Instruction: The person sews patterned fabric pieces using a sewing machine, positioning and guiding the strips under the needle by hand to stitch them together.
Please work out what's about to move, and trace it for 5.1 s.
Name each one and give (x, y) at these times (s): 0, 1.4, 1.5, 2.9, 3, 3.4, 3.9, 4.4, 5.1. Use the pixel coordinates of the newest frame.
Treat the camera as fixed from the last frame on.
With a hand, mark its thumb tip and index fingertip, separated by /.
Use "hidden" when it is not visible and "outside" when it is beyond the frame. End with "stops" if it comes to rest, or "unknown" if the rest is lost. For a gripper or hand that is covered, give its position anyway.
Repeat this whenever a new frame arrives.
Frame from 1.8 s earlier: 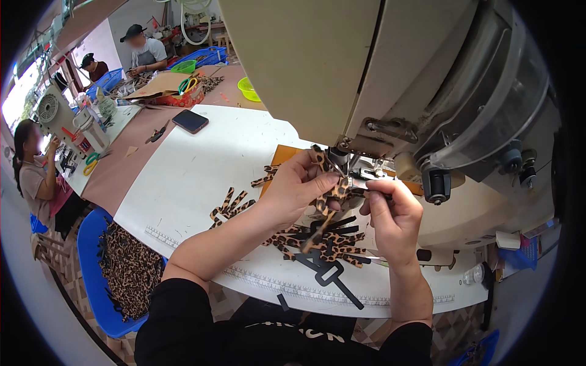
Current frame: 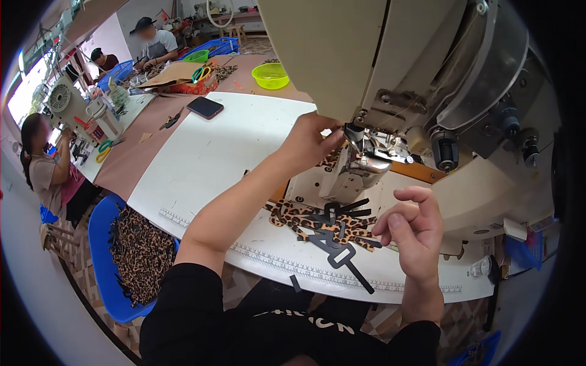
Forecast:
leopard-print strappy fabric piece with black backing: (339, 253) (310, 246) (310, 248) (352, 166) (360, 161) (368, 161) (364, 159) (371, 147) (376, 160)
left hand: (339, 137)/(343, 125) (277, 243)/(288, 227) (279, 251)/(291, 235) (331, 167)/(343, 161) (337, 164)/(351, 157) (346, 162)/(359, 157) (342, 162)/(353, 157) (339, 159)/(351, 148) (360, 179)/(375, 169)
right hand: (394, 214)/(395, 192) (330, 262)/(325, 246) (330, 263)/(324, 246) (413, 157)/(413, 158) (404, 164)/(407, 163) (389, 170)/(375, 151) (386, 169)/(371, 148) (405, 172)/(389, 150) (400, 175)/(387, 156)

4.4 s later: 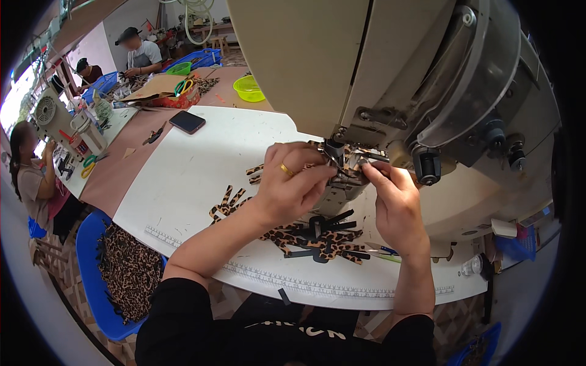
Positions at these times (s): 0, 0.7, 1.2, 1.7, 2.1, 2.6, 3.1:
leopard-print strappy fabric piece with black backing: (351, 163) (357, 176) (354, 174) (350, 163) (350, 158) (357, 171) (348, 188)
left hand: (319, 177)/(330, 167) (340, 197)/(355, 187) (328, 189)/(341, 178) (320, 171)/(328, 161) (324, 181)/(335, 177) (335, 199)/(352, 184) (329, 194)/(345, 183)
right hand: (387, 187)/(370, 166) (382, 190)/(368, 172) (376, 196)/(370, 179) (366, 180)/(362, 165) (368, 178)/(363, 161) (364, 224)/(357, 196) (361, 199)/(356, 172)

